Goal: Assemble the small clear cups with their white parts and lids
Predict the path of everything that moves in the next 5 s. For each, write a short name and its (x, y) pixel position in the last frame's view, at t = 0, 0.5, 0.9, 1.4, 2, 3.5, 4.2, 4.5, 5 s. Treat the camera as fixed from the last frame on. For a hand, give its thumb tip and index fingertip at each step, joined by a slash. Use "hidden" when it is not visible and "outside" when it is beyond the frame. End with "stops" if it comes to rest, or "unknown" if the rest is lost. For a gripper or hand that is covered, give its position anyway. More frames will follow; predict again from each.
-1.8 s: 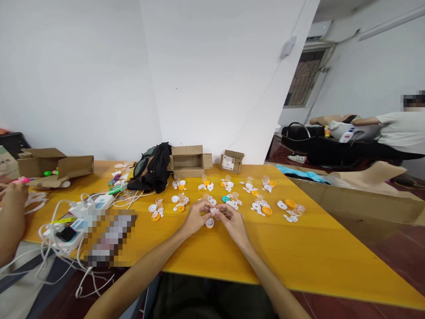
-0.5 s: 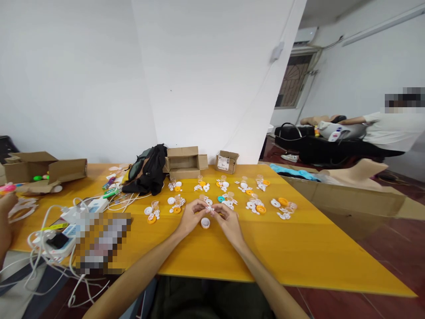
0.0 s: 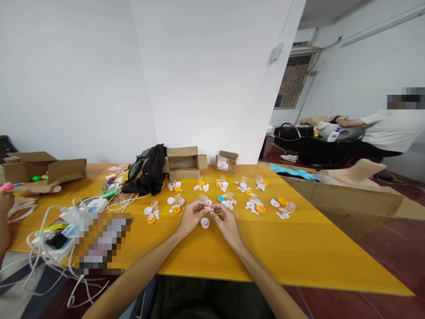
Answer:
tiny white plastic piece: hidden hidden hidden (221, 218) (219, 219) (206, 204) stops
left hand: (211, 210)/(209, 208) (212, 210)/(208, 210) (211, 210)/(208, 209) (208, 205)/(205, 206) stops
right hand: (209, 210)/(208, 210) (209, 210)/(207, 212) (208, 210)/(207, 212) (221, 207)/(217, 205) (219, 216)/(218, 220) (206, 203)/(201, 203) (205, 205)/(201, 204) (207, 204)/(204, 205) (207, 203)/(205, 204)

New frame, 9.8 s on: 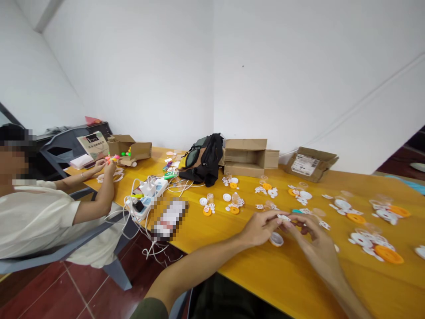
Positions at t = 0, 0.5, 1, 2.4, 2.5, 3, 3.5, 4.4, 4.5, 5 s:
small white plastic figure: (283, 218) (287, 218) (297, 217) (293, 237) (293, 236) (291, 237) (295, 236) stops
left hand: (283, 218)/(292, 215) (285, 217)/(284, 219) (284, 242)/(283, 230) (289, 254)/(292, 234) (289, 254)/(293, 234) (289, 257)/(292, 232) (283, 249)/(287, 232) (284, 249)/(284, 237) stops
right hand: (285, 221)/(284, 220) (287, 220)/(286, 219) (298, 219)/(297, 219) (292, 239)/(296, 242) (291, 239)/(296, 241) (291, 238)/(293, 239) (295, 235)/(293, 236) (298, 235)/(291, 234) stops

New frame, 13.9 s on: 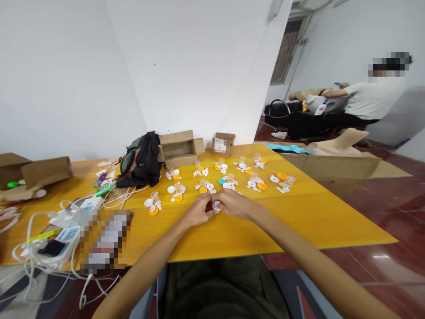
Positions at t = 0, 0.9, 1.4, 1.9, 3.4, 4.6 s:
small clear cup: hidden hidden hidden (239, 195) (235, 201) (219, 202)
left hand: (217, 211)/(215, 207) (219, 209)/(216, 210) (221, 210)/(217, 210) (220, 210)/(216, 211) (216, 210)/(220, 204) (220, 208)/(218, 199)
right hand: (220, 205)/(214, 209) (216, 208)/(214, 210) (219, 207)/(215, 211) (218, 208)/(215, 212) (234, 200)/(230, 198) (219, 202)/(218, 204)

